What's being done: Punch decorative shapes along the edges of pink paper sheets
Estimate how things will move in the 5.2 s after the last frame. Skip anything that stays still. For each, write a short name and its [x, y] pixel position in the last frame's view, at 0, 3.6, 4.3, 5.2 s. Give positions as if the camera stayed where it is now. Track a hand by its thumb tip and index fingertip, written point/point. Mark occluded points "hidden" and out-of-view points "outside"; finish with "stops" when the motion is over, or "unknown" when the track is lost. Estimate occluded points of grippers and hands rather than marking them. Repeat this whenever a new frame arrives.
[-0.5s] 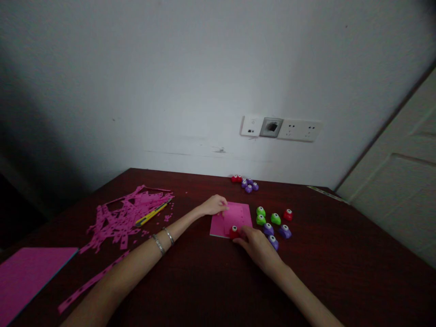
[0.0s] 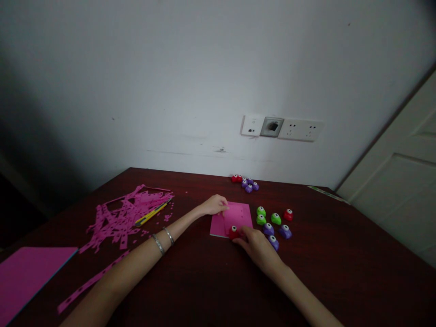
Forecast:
left hand: [229, 208]/[227, 210] [241, 232]/[224, 243] [239, 235]/[224, 239] [221, 216]/[220, 209]
right hand: [236, 239]/[241, 242] [234, 232]/[242, 237] [231, 231]/[242, 239] [227, 231]/[240, 241]

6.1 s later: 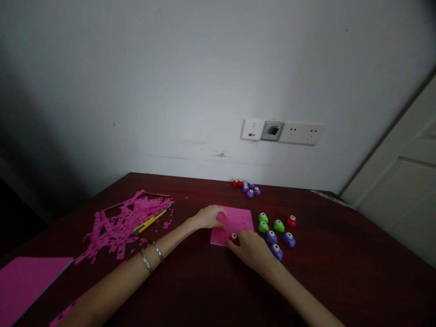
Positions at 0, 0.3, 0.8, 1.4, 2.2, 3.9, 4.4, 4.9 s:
red craft punch: [234, 239] [235, 240] [236, 230] [239, 229] [244, 226] [302, 237] stops
small pink paper sheet with punched edge: [234, 223] [234, 224] [235, 217] [235, 209] [230, 208] [232, 224] [231, 225] [230, 227]
left hand: [227, 230]/[226, 217] [227, 231]/[226, 218] [229, 205]/[223, 217] [234, 217]/[230, 219] [228, 214]/[224, 216] [224, 229]/[228, 209] [222, 229]/[228, 222] [247, 193]/[242, 188]
right hand: [230, 239]/[237, 246] [232, 242]/[237, 247] [232, 230]/[239, 236] [236, 229]/[242, 235] [240, 226]/[248, 232] [243, 239]/[235, 236] [240, 236]/[237, 237] [238, 236]/[237, 235]

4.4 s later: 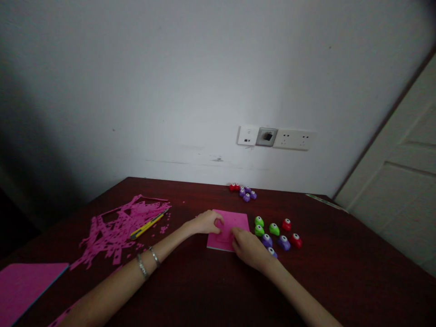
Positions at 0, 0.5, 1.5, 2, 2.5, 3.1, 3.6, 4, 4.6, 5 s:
purple craft punch: [246, 197] [246, 197] [248, 195] [247, 193] [232, 188] [222, 201] [225, 204] [230, 209] [235, 210] [241, 211]
left hand: [219, 233]/[224, 226] [243, 197]/[238, 192] [250, 201]/[245, 198] [249, 199]/[244, 198] [233, 192]/[230, 193] [222, 204]/[219, 204] [226, 207]/[223, 208] [230, 214]/[227, 212] [232, 216]/[237, 212] [232, 221]/[241, 213]
right hand: [236, 240]/[233, 241] [234, 239]/[233, 239] [234, 239]/[233, 238] [234, 239]/[233, 238] [233, 239]/[232, 238] [234, 240]/[232, 239] [234, 223]/[230, 215] [234, 225]/[233, 211] [237, 220]/[238, 207] [239, 215]/[241, 208]

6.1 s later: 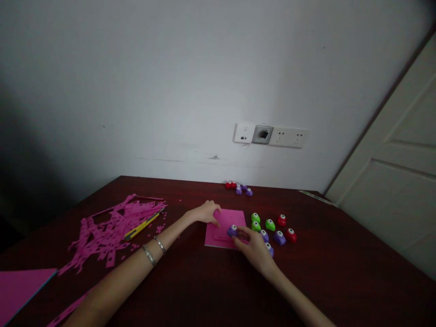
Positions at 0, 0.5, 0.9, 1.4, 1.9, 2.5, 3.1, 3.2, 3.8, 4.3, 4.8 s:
purple craft punch: [233, 231] [232, 230] [239, 221] [239, 229] [238, 233] [245, 224] [244, 225] [244, 224] [243, 226] [242, 226] [241, 230]
small pink paper sheet with punched edge: [225, 226] [226, 221] [225, 201] [222, 215] [221, 211] [223, 210] [224, 212] [224, 212] [224, 214] [224, 217] [226, 220]
left hand: [220, 227]/[221, 213] [221, 212]/[215, 216] [212, 201]/[211, 205] [211, 212]/[207, 219] [209, 213]/[207, 215] [211, 214]/[208, 216] [213, 215]/[209, 216] [213, 216]/[209, 216] [213, 217]/[210, 217] [214, 219]/[211, 220] [215, 221]/[212, 222]
right hand: [234, 238]/[230, 230] [233, 236]/[230, 230] [239, 227]/[237, 223] [241, 234]/[241, 232] [242, 238]/[238, 236] [247, 229]/[248, 230] [244, 228]/[247, 231] [244, 228]/[247, 231] [244, 229]/[246, 232] [243, 229]/[245, 232] [240, 231]/[244, 236]

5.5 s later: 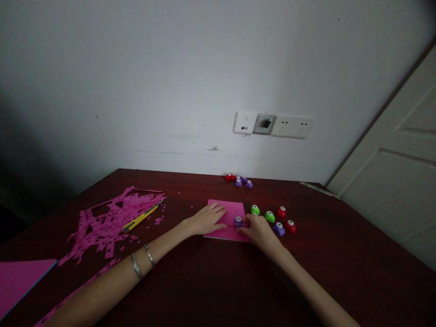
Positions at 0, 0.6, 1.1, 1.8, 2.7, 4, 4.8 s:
left hand: [228, 228]/[228, 211] [226, 226]/[231, 214] [227, 227]/[234, 216] [228, 202]/[228, 207] [245, 219]/[233, 226] [241, 223]/[229, 229] [240, 225]/[229, 229]
right hand: [240, 229]/[244, 229] [241, 229]/[242, 229] [241, 230]/[242, 231] [238, 218]/[250, 230] [233, 222]/[246, 228] stops

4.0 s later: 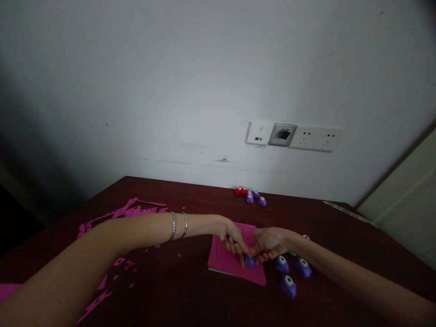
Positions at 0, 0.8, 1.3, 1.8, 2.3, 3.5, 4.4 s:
left hand: [255, 258]/[240, 263] [254, 258]/[241, 262] [255, 256]/[239, 261] [261, 266]/[243, 264] [248, 270]/[238, 260] [254, 272]/[249, 256] [239, 262]/[242, 242]
right hand: [246, 258]/[254, 261] [247, 256]/[256, 260] [249, 258]/[258, 263] [251, 259]/[257, 266] [243, 259]/[262, 267] [253, 248]/[271, 268] [246, 262]/[264, 281]

